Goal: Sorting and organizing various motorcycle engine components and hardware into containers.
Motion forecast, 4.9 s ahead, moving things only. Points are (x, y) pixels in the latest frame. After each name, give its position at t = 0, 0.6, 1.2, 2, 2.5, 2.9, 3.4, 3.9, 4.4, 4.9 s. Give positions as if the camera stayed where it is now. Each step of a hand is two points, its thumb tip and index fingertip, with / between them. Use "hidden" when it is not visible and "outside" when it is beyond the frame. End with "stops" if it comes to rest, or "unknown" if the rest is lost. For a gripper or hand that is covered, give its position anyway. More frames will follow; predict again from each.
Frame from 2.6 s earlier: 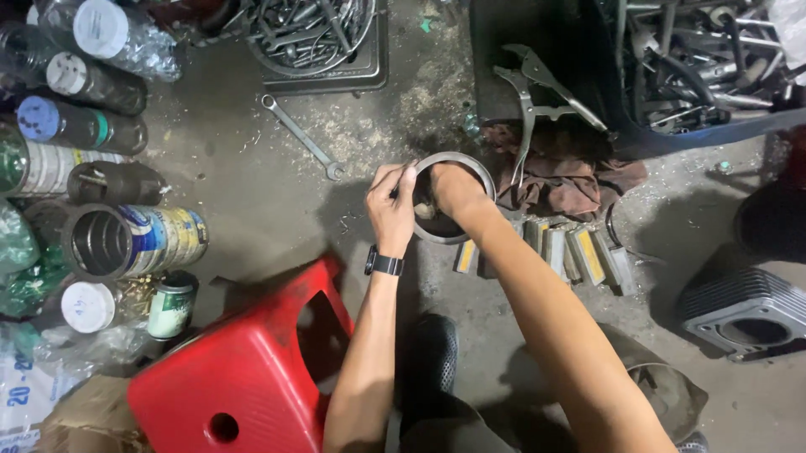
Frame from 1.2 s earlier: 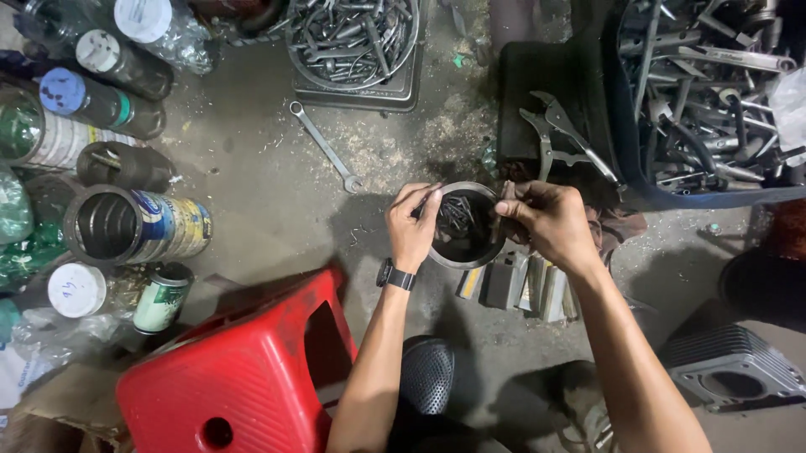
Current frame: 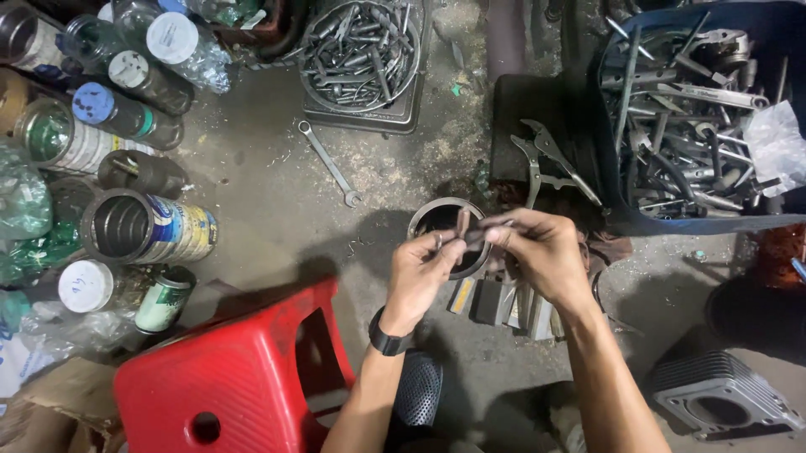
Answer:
bunch of thin metal rods and bits: (471, 233) (462, 255) (464, 258) (451, 251) (367, 238) (357, 240) (391, 251) (439, 267) (442, 270) (446, 258)
small steel pin: (438, 243) (426, 256) (424, 266) (421, 257) (351, 250) (341, 252) (366, 257) (408, 267) (412, 272) (422, 269)
left hand: (459, 246)/(467, 234) (462, 262)/(465, 254) (465, 275)/(472, 268) (451, 259)/(459, 256) (371, 243)/(378, 240) (358, 245)/(365, 241) (387, 259)/(392, 255) (436, 276)/(443, 264) (442, 280)/(451, 276) (443, 271)/(454, 262)
right hand: (494, 230)/(487, 224) (495, 269)/(492, 270) (498, 277)/(477, 280) (479, 269)/(469, 271) (448, 238)/(450, 239) (454, 245)/(457, 238) (511, 263)/(495, 251) (494, 281)/(477, 274) (479, 293)/(475, 280) (453, 288)/(450, 266)

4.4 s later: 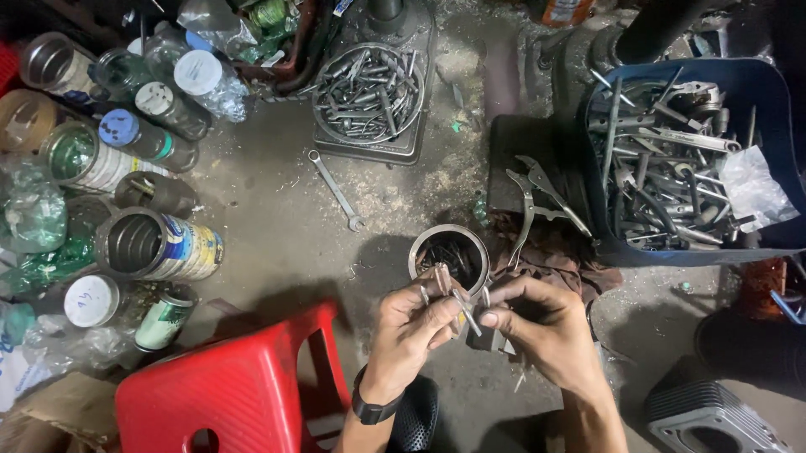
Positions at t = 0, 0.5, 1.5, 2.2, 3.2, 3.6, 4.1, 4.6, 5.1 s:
open tin can with blue label: (450, 259) (450, 259) (450, 259) (450, 259) (461, 291) (465, 290) (470, 284) (476, 290) (466, 283)
bunch of thin metal rods and bits: (453, 294) (456, 284) (521, 261) (518, 264) (561, 292) (527, 306) (528, 297) (528, 288) (529, 278)
small steel pin: (424, 296) (433, 293) (430, 319) (406, 271) (423, 270) (425, 271) hidden hidden hidden
left hand: (453, 304)/(462, 300) (453, 296)/(464, 287) (414, 292)/(459, 283) (426, 268)/(438, 259) (446, 263)/(444, 252) (446, 263)/(445, 254) (452, 260)/(450, 252) (457, 266)/(455, 258) (443, 253)/(441, 247)
right hand: (487, 318)/(483, 306) (461, 312)/(459, 291) (515, 285)/(515, 277) (513, 289)/(514, 280) (573, 314)/(569, 305) (545, 332)/(542, 318) (460, 296)/(465, 298) (458, 299)/(459, 298) (552, 293)/(548, 285)

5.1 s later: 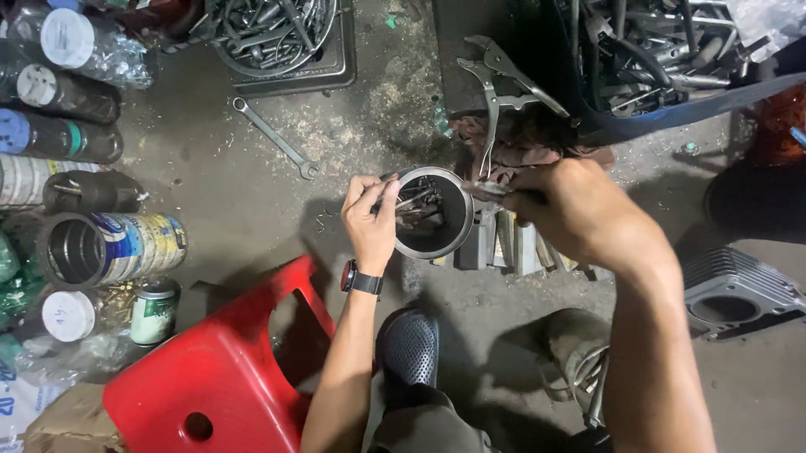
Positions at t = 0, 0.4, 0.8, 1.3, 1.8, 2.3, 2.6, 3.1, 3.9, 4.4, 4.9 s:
open tin can with blue label: (428, 213) (427, 215) (426, 215) (424, 215) (417, 207) (412, 204) (411, 201) (433, 183) (433, 188) stops
bunch of thin metal rods and bits: (489, 191) (466, 206) (452, 212) (437, 214) (426, 204) hidden hidden hidden hidden hidden hidden
small steel pin: hidden (375, 210) (372, 207) hidden hidden hidden (373, 182) (385, 165) hidden hidden hidden
gray honing stone block: (475, 243) (475, 243) (475, 243) (475, 243) (475, 243) (475, 243) (475, 243) (475, 243) (527, 183) (417, 200) (417, 200)
narrow yellow honing stone: (442, 257) (442, 257) (442, 257) (442, 257) (442, 257) (442, 257) (442, 257) (442, 257) (442, 257) (442, 257) (510, 216)
left hand: (395, 184)/(393, 178) (392, 189)/(389, 180) (388, 189)/(386, 182) (386, 188)/(386, 183) (383, 178)/(380, 170) (378, 176)/(375, 169) (387, 179)/(382, 163) (409, 161)/(404, 149) (404, 166)/(396, 156) (406, 163)/(398, 155) (405, 171)/(394, 172)
right hand: (517, 203)/(513, 194) (487, 218)/(500, 216) (472, 219)/(486, 222) (462, 220)/(474, 221) (442, 188)/(446, 183) (400, 189)/(400, 178) (471, 154)/(461, 150) (499, 220)/(510, 217) (517, 199)/(545, 164) (480, 241)/(483, 229) (512, 241)/(521, 232)

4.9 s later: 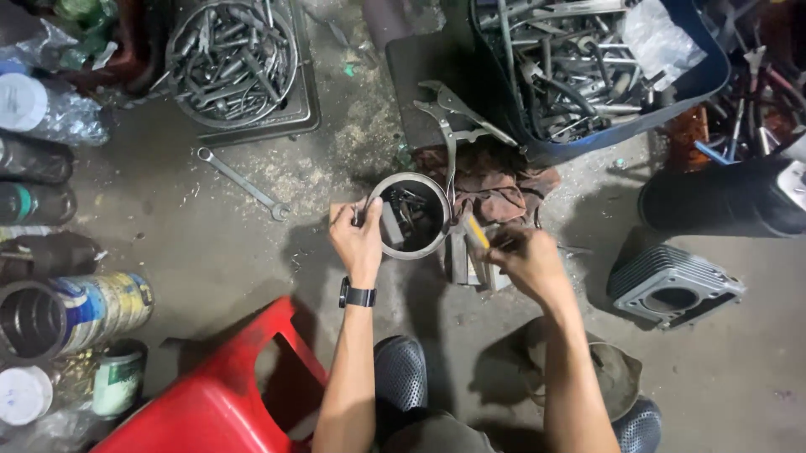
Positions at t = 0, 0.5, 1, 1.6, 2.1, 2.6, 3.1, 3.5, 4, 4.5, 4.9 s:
open tin can with blue label: (408, 216) (400, 215) (404, 229) (406, 231) (405, 219) (403, 219) (403, 221) (403, 221) (402, 221) (413, 224) (435, 234)
narrow yellow honing stone: (476, 233) (439, 224) (407, 216) (407, 216) (407, 216) (407, 216) (407, 216) hidden hidden hidden hidden
bunch of gray honing stones: (471, 262) (471, 262) (478, 254) (484, 248) (474, 250) (474, 249) (495, 240) (396, 223) (409, 232) stops
left hand: (374, 201)/(364, 203) (371, 207)/(358, 207) (369, 223)/(363, 218) (367, 227)/(363, 219) (365, 209)/(363, 206) (366, 208)/(362, 208) (297, 238)/(344, 214) (322, 235)/(345, 217) (362, 225)/(351, 212) (389, 233)/(378, 237) (407, 243)/(382, 236)
right hand: (481, 256)/(487, 247) (405, 219)/(407, 219) (479, 251)/(485, 253) (463, 273)/(492, 243) (451, 277)/(497, 232) (459, 273)/(477, 248) (482, 256)/(499, 243) (411, 244)/(412, 214) (428, 221)/(448, 198) (535, 256)/(543, 248) (522, 255)/(538, 246)

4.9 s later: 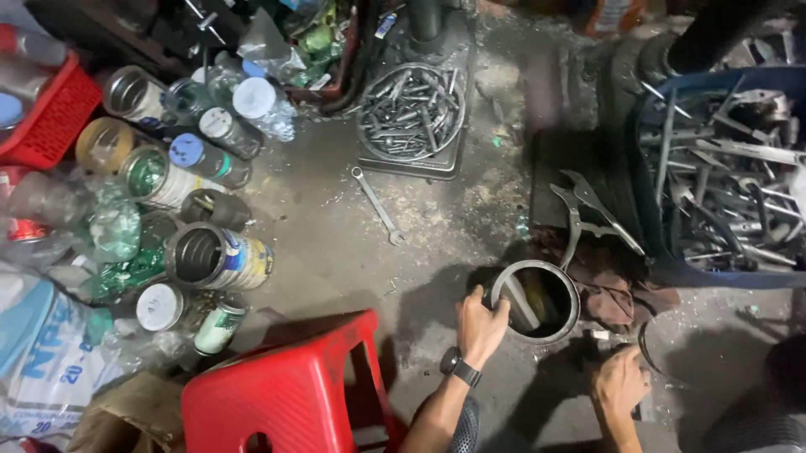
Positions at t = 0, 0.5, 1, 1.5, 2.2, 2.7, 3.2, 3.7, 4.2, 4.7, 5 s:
small steel pin: hidden hidden hidden (473, 291) hidden hidden (525, 270) (587, 276) (734, 305) (805, 314) hidden
bunch of yellow and gray honing stones: (613, 347) (620, 320) (542, 293) stops
left hand: (504, 300)/(479, 286) (483, 288)/(481, 292) (484, 284)/(478, 287) (484, 283)/(482, 276) (502, 264)/(499, 252) (515, 256)/(523, 248) (528, 275)/(525, 267) (577, 278)/(577, 270) (580, 247)/(576, 238) (560, 266)/(550, 245) (558, 267)/(540, 246)
right hand: (606, 358)/(627, 356) (593, 338)/(617, 314) (594, 306)/(606, 302) (618, 348)/(624, 353) (648, 266)/(649, 262) (671, 275)/(669, 262) (553, 296)/(556, 270) (616, 280)/(601, 279) (767, 289)/(752, 279) outside (726, 249)/(728, 232)

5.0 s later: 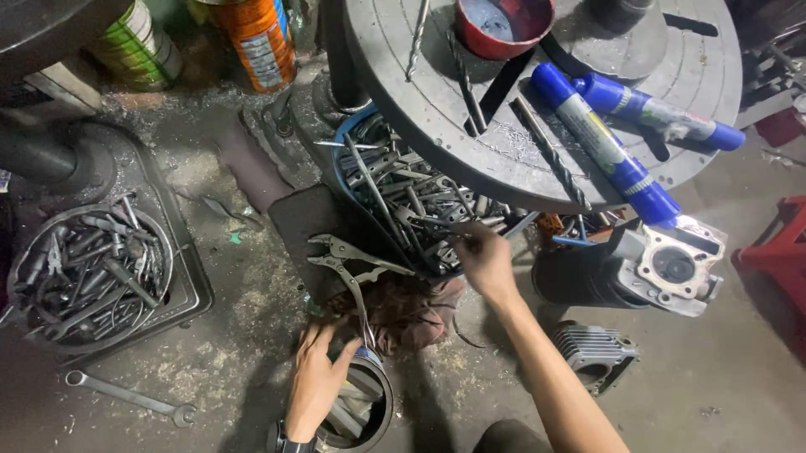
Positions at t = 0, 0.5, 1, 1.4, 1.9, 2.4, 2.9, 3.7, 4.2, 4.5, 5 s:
open tin can with blue label: (353, 401) (353, 399) (348, 396) (350, 388) (345, 397) (346, 397) (338, 385) (471, 404) (482, 422) stops
reddish-brown rag: (409, 315) (409, 315) (409, 315) (409, 315) (409, 315) (409, 315) (409, 315) (409, 315) (409, 315) (409, 315) (394, 329)
left hand: (357, 339)/(335, 322) (356, 338)/(335, 322) (352, 336)/(328, 322) (351, 335)/(333, 320) (354, 338)/(340, 320) (335, 337)/(328, 323) (320, 417)/(302, 410) (441, 410)/(428, 399) (382, 392)/(374, 395) (357, 344)/(331, 344) (362, 328)/(352, 322)
right hand: (458, 242)/(453, 227) (415, 247)/(426, 239) (448, 212)/(462, 208) (414, 237)/(417, 227) (406, 215)/(419, 222) (468, 205)/(470, 188) (451, 219)/(449, 200) (449, 261)/(448, 243) (441, 273)/(438, 250) (450, 313)/(440, 296) (430, 367)/(429, 355)

